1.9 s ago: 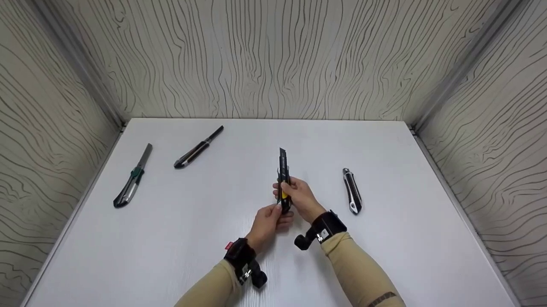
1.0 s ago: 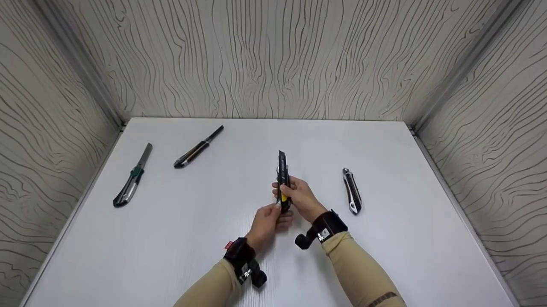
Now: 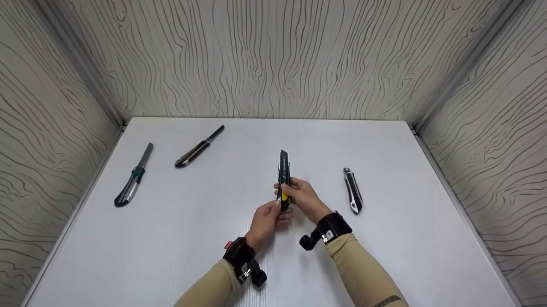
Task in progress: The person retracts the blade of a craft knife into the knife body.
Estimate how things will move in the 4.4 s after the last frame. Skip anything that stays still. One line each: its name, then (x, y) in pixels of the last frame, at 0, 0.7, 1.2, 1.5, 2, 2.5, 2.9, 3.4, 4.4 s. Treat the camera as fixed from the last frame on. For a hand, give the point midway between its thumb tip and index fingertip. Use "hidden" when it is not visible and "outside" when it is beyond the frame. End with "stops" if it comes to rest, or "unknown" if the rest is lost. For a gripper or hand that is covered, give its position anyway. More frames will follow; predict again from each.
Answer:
black craft knife with yellow slider: (285, 181) (285, 181) (285, 182) (285, 182) (285, 183) (284, 183) (283, 183) (284, 182) (311, 185)
left hand: (291, 211) (292, 214) (292, 214) (292, 216) (292, 215) (291, 214) (291, 214) (292, 214) (321, 218)
right hand: (287, 190) (287, 191) (288, 192) (288, 193) (288, 194) (287, 195) (286, 195) (288, 194) (317, 196)

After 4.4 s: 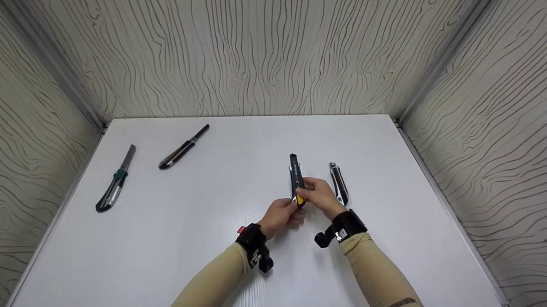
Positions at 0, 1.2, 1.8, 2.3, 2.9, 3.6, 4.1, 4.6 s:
black craft knife with yellow slider: (297, 181) (319, 187) stops
left hand: (308, 213) (316, 218) (309, 220) (300, 218) (266, 199) (187, 179) (170, 174) (176, 174)
right hand: (304, 192) (327, 197) (328, 200) (330, 199) (309, 189) (258, 188) (247, 189) (248, 188)

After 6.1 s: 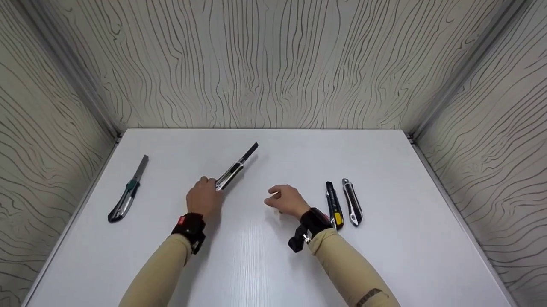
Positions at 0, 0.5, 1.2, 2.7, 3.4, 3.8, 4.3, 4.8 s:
silver craft knife with dark grip: (231, 173) (272, 183) (284, 193) (288, 206) stops
left hand: (224, 197) (265, 205) (284, 218) (296, 238) stops
right hand: (274, 205) (287, 198) (295, 192) (290, 196) (288, 197) stops

